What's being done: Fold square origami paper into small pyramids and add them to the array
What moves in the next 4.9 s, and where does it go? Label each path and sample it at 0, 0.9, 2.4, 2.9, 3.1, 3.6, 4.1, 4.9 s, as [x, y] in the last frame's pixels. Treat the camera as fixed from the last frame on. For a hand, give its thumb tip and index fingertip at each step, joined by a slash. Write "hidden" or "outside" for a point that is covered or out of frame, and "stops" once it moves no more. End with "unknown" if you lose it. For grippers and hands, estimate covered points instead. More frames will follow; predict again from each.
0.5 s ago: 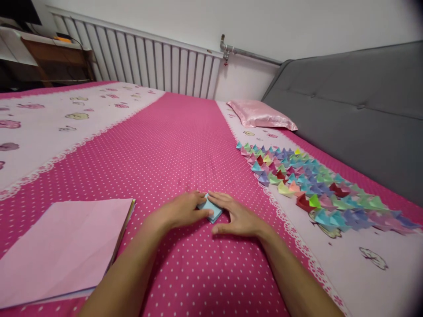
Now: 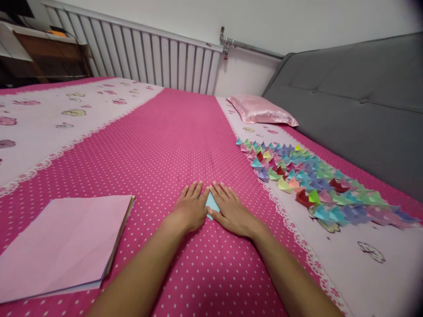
left hand: [207, 207]/[208, 190] [199, 206]/[196, 210] [199, 208]/[204, 207] [201, 198]/[199, 202] [197, 198]/[199, 197] [207, 200]/[203, 199] [199, 204]/[202, 201] [190, 209]/[204, 199]
right hand: [209, 211]/[209, 188] [218, 223]/[218, 201] [222, 206]/[215, 199] [219, 200]/[217, 196] [220, 199]/[216, 192] [212, 200]/[211, 197] [220, 203]/[212, 197] [222, 202]/[211, 195]

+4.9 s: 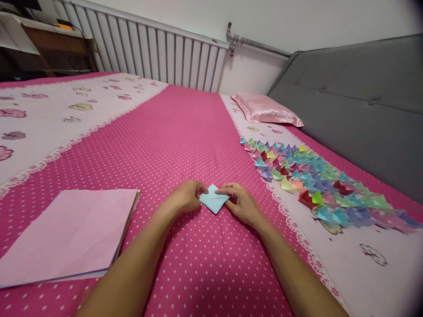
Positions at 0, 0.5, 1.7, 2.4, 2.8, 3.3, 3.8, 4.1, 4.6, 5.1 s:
light blue folded origami paper: [214, 200] [222, 179] [222, 178] [225, 178] [224, 173] [223, 175] [226, 182] [226, 185] [219, 181] [223, 180]
left hand: [194, 204]/[207, 195] [221, 187]/[219, 184] [220, 182]/[225, 185] [219, 179]/[227, 180] [219, 179]/[227, 178] [224, 176]/[227, 179] [229, 187]/[225, 190] [225, 190]/[220, 196] [219, 185]/[215, 190] [224, 185]/[224, 190]
right hand: [226, 199]/[215, 191] [226, 186]/[223, 184] [229, 188]/[226, 181] [238, 188]/[232, 177] [226, 192]/[222, 182] [233, 187]/[240, 181] [230, 187]/[229, 188] [230, 191]/[228, 191] [235, 188]/[233, 187] [225, 187]/[223, 182]

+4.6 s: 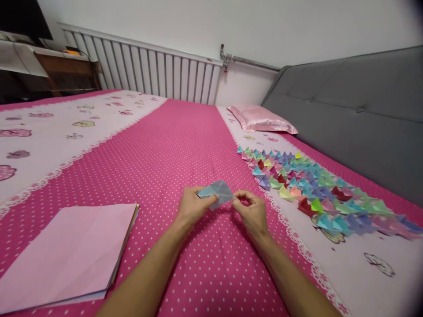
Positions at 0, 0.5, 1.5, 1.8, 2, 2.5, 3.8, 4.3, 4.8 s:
light blue folded origami paper: [218, 193] [222, 191] [230, 195] [237, 186] [231, 187] [227, 190] [214, 189] [215, 191] [223, 195]
left hand: [217, 197]/[214, 203] [223, 197]/[223, 202] [217, 200]/[217, 202] [215, 193]/[215, 194] [237, 200]/[235, 194] [232, 202]/[229, 195] [226, 193]/[223, 194] [224, 190]/[222, 195] [223, 191]/[223, 196]
right hand: [234, 199]/[232, 198] [224, 199]/[221, 194] [230, 196]/[228, 193] [238, 189]/[236, 184] [232, 192]/[229, 189] [240, 189]/[242, 185] [227, 196]/[225, 192] [231, 194]/[228, 196] [228, 198]/[226, 188]

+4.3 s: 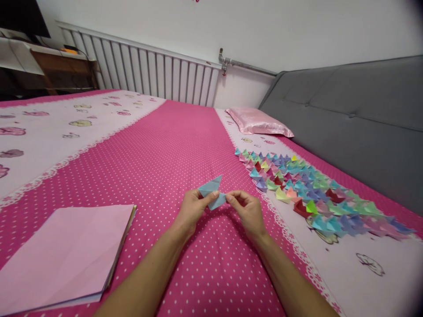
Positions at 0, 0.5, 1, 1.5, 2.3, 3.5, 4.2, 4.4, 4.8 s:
light blue folded origami paper: [213, 192] [221, 196] [226, 204] [226, 200] [225, 202] [227, 195] [213, 194] stops
left hand: [222, 192]/[220, 196] [221, 192]/[221, 197] [215, 196]/[219, 196] [224, 203]/[219, 206] [218, 199]/[224, 200] [230, 201]/[231, 199] [215, 194]/[218, 194] stops
right hand: [228, 195]/[226, 197] [226, 199]/[224, 190] [230, 197]/[227, 195] [225, 200]/[224, 199] [225, 200]/[223, 201] [231, 195]/[229, 193] [222, 205]/[219, 195] stops

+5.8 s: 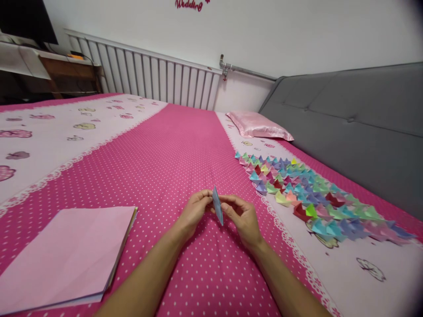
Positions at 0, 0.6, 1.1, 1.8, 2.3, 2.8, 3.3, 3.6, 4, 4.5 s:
light blue folded origami paper: [217, 205] [218, 205] [224, 208] [231, 201] [218, 214] [220, 216] [220, 216] [225, 215] [227, 216] [229, 210]
left hand: [215, 199]/[221, 201] [216, 200]/[221, 203] [221, 199]/[223, 197] [226, 209]/[231, 195] [208, 210]/[216, 207] [215, 212]/[216, 216] [219, 219]/[220, 215] [229, 214]/[221, 206] [230, 215]/[222, 201] [237, 215]/[232, 221]
right hand: [223, 206]/[218, 197] [223, 204]/[218, 197] [222, 205]/[227, 185] [231, 205]/[231, 187] [221, 211]/[214, 202] [224, 213]/[220, 207] [224, 218]/[227, 208] [227, 207]/[223, 205] [228, 205]/[225, 207] [231, 202]/[228, 206]

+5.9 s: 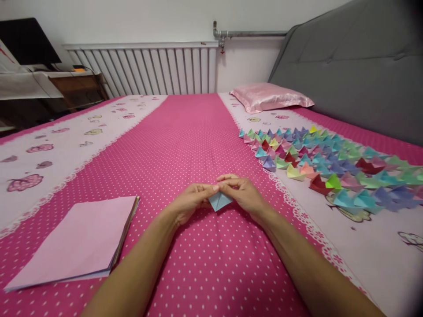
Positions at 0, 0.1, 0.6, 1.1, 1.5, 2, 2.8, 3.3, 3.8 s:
light blue folded origami paper: [219, 199] [220, 201] [209, 184] [212, 186] [211, 186] [212, 186] [220, 185] stops
left hand: [220, 187]/[226, 196] [223, 189]/[227, 199] [207, 178]/[212, 181] [210, 180]/[216, 179] [209, 180]/[216, 178] [209, 180]/[216, 181] [222, 183]/[228, 191] [220, 182]/[225, 191] [217, 183]/[218, 193]
right hand: [218, 184]/[215, 191] [217, 185]/[214, 191] [222, 189]/[214, 175] [217, 195]/[208, 184] [212, 200]/[207, 183] [216, 188]/[209, 184] [220, 182]/[218, 183] [220, 180]/[222, 181] [221, 180]/[218, 182]

